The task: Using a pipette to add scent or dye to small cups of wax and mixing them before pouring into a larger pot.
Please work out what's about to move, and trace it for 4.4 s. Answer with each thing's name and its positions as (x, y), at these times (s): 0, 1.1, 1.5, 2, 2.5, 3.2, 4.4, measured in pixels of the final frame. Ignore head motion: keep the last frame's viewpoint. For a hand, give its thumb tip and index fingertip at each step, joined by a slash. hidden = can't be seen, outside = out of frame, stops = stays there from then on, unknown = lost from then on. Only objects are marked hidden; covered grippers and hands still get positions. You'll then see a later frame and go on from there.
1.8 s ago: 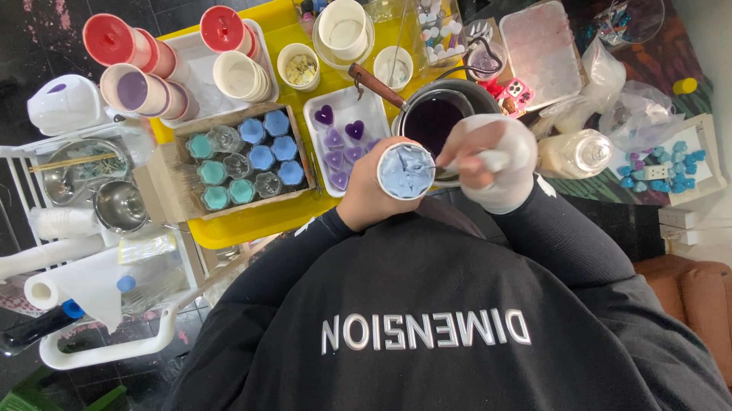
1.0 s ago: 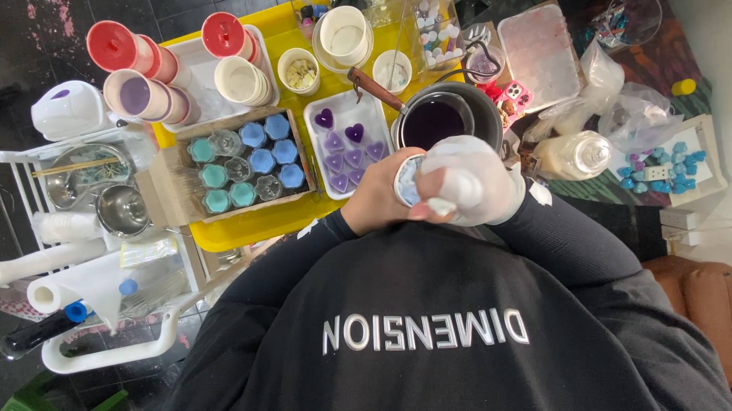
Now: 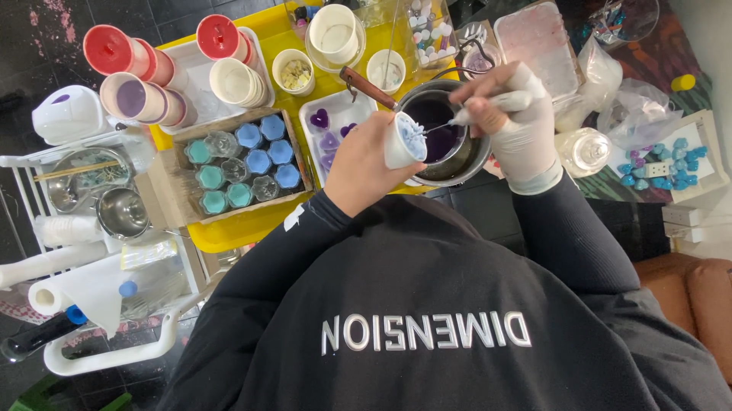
white paper cup: (404, 140) (408, 126) (404, 130) (411, 134) (412, 139) (405, 148) (401, 158)
thin metal spatula with white wrapped handle: (469, 115) (500, 108) (478, 109) (488, 110) (491, 109) (505, 102) (466, 149)
left hand: (420, 166)/(398, 119) (429, 155)/(408, 97) (423, 159)/(403, 99) (429, 163)/(408, 98) (430, 166)/(406, 104) (423, 171)/(402, 117) (418, 175)/(403, 135)
right hand: (473, 106)/(481, 102) (542, 76)/(538, 86) (496, 106)/(499, 94) (519, 98)/(513, 94) (527, 92)/(518, 90) (536, 90)/(533, 89) (467, 164)/(476, 144)

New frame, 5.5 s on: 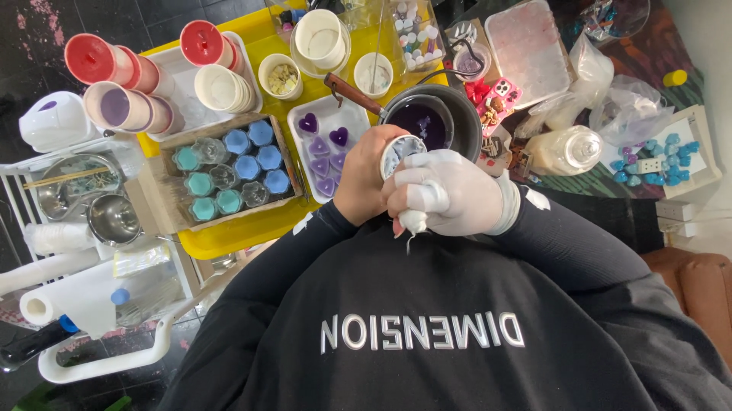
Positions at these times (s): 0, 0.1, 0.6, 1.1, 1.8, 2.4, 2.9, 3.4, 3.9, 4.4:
thin metal spatula with white wrapped handle: (413, 217) (418, 214) (445, 204) (471, 165) (448, 127) (458, 139) (460, 133) (464, 129) (469, 125) (474, 119)
left hand: (418, 180)/(403, 135) (414, 169)/(402, 133) (422, 176)/(402, 130) (419, 177)/(404, 129) (424, 170)/(391, 109) (403, 160)/(409, 109) (404, 164)/(411, 110) (411, 178)/(414, 114) (413, 179)/(414, 114) (415, 173)/(413, 113)
right hand: (393, 228)/(399, 212) (395, 225)/(402, 210) (421, 224)/(433, 204) (459, 196)/(465, 175) (459, 136)/(463, 118) (448, 140)/(469, 126) (453, 134)/(476, 121) (458, 130)/(481, 116) (467, 124)/(488, 109) (473, 117)/(491, 99)

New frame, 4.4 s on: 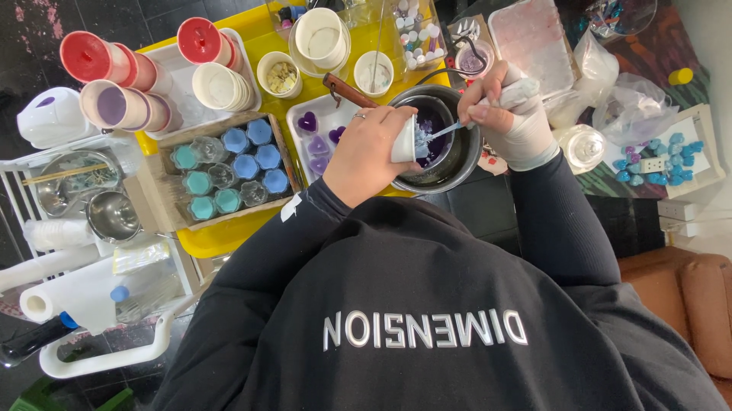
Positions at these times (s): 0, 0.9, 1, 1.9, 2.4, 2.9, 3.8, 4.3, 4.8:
white paper cup: (406, 139) (401, 136) (395, 134) (396, 121) (410, 122) (425, 123) (426, 122) (395, 114) (374, 161)
thin metal spatula with white wrapped handle: (476, 115) (477, 113) (485, 109) (494, 139) (482, 132) (483, 139) (485, 139) (495, 139) (467, 132)
left hand: (417, 170)/(415, 110) (405, 167)/(401, 112) (404, 166)/(396, 110) (376, 107)/(388, 94) (419, 115)/(414, 98) (428, 123)/(442, 104) (433, 109)/(428, 102) (376, 84)/(394, 88) (355, 127)/(386, 124)
right hand: (475, 113)/(493, 95) (481, 101)/(498, 93) (488, 98)/(508, 88) (506, 149)/(513, 139) (477, 133)/(483, 128) (475, 135)/(479, 132) (471, 139)/(477, 140) (509, 148)/(501, 139) (458, 144)/(471, 129)

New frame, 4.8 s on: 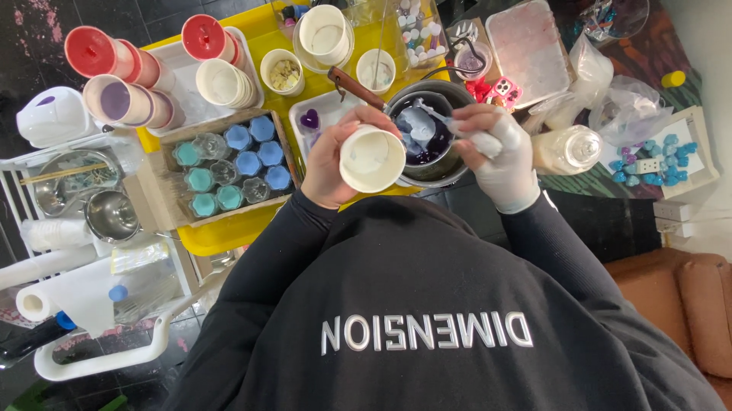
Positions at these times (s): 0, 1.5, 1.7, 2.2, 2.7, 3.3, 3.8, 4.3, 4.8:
thin metal spatula with white wrapped handle: (463, 130) (473, 123) (483, 122) (494, 132) (488, 127) (477, 145) (490, 148) (504, 128) (468, 188)
left hand: (352, 125)/(383, 123) (339, 135)/(375, 129) (338, 136)/(373, 130) (341, 135)/(375, 129) (345, 137)/(379, 130) (347, 136)/(380, 130) (343, 135)/(378, 129) (347, 134)/(381, 124) (338, 113)/(374, 107)
right hand: (454, 142)/(466, 127) (484, 124)/(497, 118) (495, 124)/(511, 118) (503, 131)/(519, 125) (499, 135)/(521, 124) (491, 133)/(502, 132) (511, 133)/(529, 136) (529, 118)/(546, 118) (491, 197)/(507, 191)

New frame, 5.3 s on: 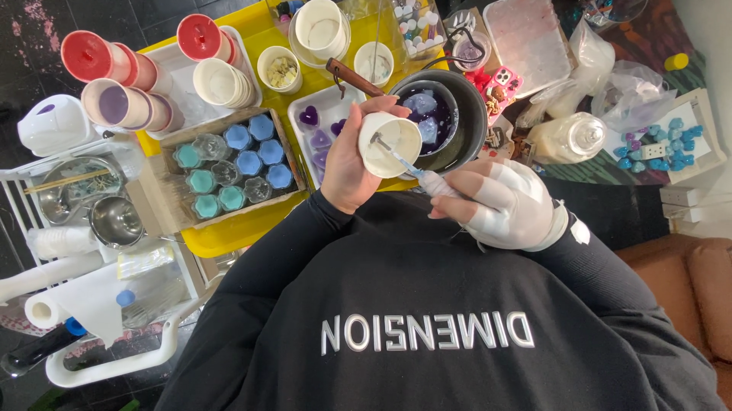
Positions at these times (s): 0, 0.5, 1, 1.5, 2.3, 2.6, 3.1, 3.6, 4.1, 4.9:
white paper cup: (389, 145) (391, 147) (387, 148) (384, 156) (388, 160) (387, 160) (378, 152) (385, 158) (380, 148) (380, 145)
left hand: (350, 107)/(391, 103) (354, 106)/(397, 104) (351, 108)/(392, 105) (352, 116)/(391, 115) (361, 121)/(396, 124) (359, 122)/(393, 122) (334, 116)/(380, 107) (352, 117)/(392, 119) (334, 114)/(375, 105) (333, 115)/(374, 106)
right hand: (435, 218)/(438, 200) (434, 211)/(443, 190) (436, 204)/(442, 181) (433, 214)/(437, 191) (440, 204)/(443, 183) (434, 200)/(436, 178) (438, 199)/(449, 182) (427, 187)/(441, 171) (438, 197)/(448, 185) (428, 194)/(436, 182)

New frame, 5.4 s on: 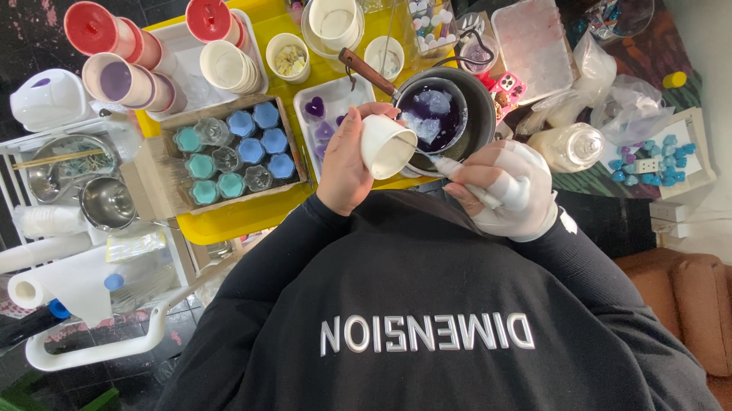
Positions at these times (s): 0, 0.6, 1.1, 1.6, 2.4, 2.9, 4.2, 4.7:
white paper cup: (388, 146) (385, 145) (383, 125) (432, 84) (421, 91) (424, 90) stops
thin metal spatula with white wrapped handle: (446, 167) (447, 161) (440, 162) (488, 133) (482, 145) (484, 141) (488, 135) (506, 131)
left hand: (350, 110)/(386, 109) (347, 106)/(381, 108) (339, 84)/(370, 97) (411, 49)/(429, 65) (393, 57)/(414, 72) (398, 61)/(418, 74) (394, 67)/(415, 78) (402, 69)/(419, 79)
right hand: (442, 190)/(458, 175) (444, 183)/(460, 169) (443, 182)/(458, 168) (486, 161)/(504, 143) (482, 171)/(499, 152) (484, 166)/(502, 148) (495, 142)/(506, 142) (521, 133)/(528, 134)

